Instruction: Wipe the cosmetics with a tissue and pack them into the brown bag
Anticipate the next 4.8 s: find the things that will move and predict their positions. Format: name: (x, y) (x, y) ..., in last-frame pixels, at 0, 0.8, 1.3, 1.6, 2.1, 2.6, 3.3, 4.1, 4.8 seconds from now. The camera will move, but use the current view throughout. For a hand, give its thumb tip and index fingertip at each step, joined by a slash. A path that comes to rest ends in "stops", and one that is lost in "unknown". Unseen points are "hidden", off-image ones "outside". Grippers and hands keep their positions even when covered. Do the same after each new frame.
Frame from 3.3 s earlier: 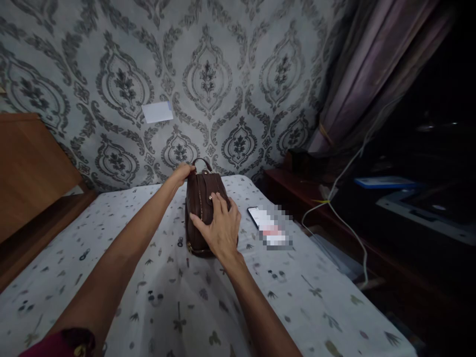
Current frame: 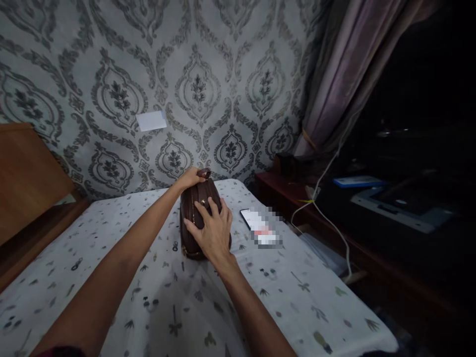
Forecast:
left hand: (206, 181)/(204, 180) (209, 175)/(203, 179) (190, 178)/(184, 181) (191, 177)/(187, 182) (205, 179)/(203, 178) (210, 180)/(206, 180) (192, 191)/(190, 181) (190, 180)/(191, 184) (193, 177)/(191, 176)

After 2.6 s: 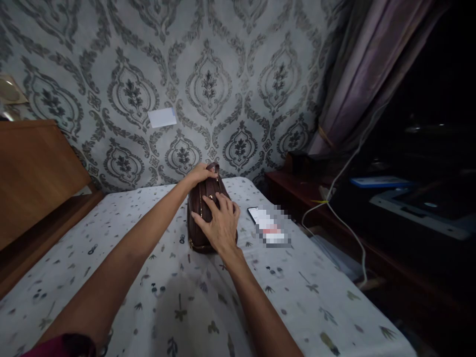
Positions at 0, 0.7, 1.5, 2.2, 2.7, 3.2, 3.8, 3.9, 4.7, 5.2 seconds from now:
left hand: (218, 176)/(214, 175) (199, 186)/(198, 177) (198, 176)/(199, 180) (201, 172)/(199, 171) (210, 177)/(209, 174) (219, 176)/(213, 178) (209, 176)/(204, 175) (203, 175)/(197, 175) (201, 180)/(195, 184) (210, 179)/(215, 167)

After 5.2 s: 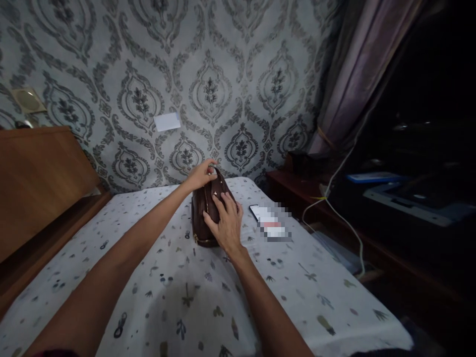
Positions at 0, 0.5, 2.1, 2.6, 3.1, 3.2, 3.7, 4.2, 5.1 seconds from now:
left hand: (213, 177)/(217, 167) (205, 170)/(207, 170) (221, 177)/(219, 178) (222, 178)/(219, 179) (222, 178)/(219, 179) (222, 178)/(219, 180) (224, 180)/(220, 181) (206, 180)/(201, 183) (205, 185)/(200, 190)

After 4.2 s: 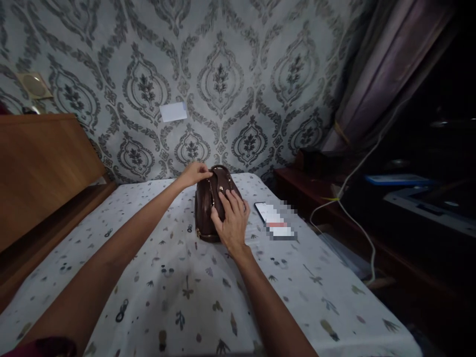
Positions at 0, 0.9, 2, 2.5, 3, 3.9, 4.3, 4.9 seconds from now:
left hand: (211, 174)/(206, 177) (210, 180)/(205, 184) (225, 177)/(223, 173) (230, 175)/(227, 176) (231, 179)/(227, 180) (208, 184)/(205, 186) (207, 182)/(202, 186) (215, 186)/(218, 179)
right hand: (215, 206)/(218, 194) (214, 205)/(214, 196) (216, 213)/(217, 200) (219, 215)/(219, 201) (219, 214)/(219, 200) (219, 215)/(215, 201) (217, 214)/(213, 202) (219, 216)/(226, 203)

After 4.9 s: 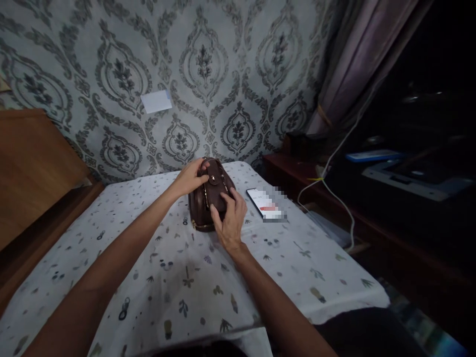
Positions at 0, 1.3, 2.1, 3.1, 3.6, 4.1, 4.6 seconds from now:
left hand: (207, 177)/(210, 169) (213, 188)/(217, 174) (210, 175)/(209, 177) (211, 189)/(210, 188) (209, 196)/(213, 192) (207, 198)/(217, 194) (203, 190)/(208, 186)
right hand: (213, 206)/(219, 193) (212, 206)/(217, 197) (231, 198)/(233, 189) (217, 187)/(228, 178) (221, 194)/(229, 180) (226, 193)/(229, 179) (218, 197)/(231, 180)

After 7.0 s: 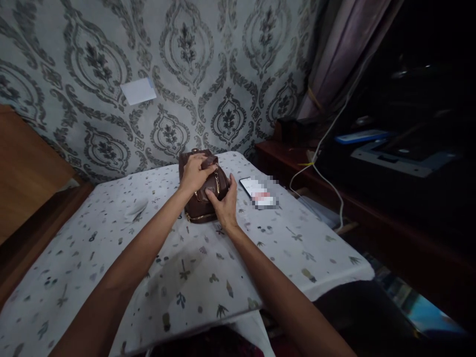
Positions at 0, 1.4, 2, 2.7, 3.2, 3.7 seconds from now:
left hand: (213, 166)/(213, 165) (191, 175)/(191, 174) (191, 179)/(195, 174) (191, 180)/(194, 184) (193, 186)/(197, 185) (215, 171)/(215, 172)

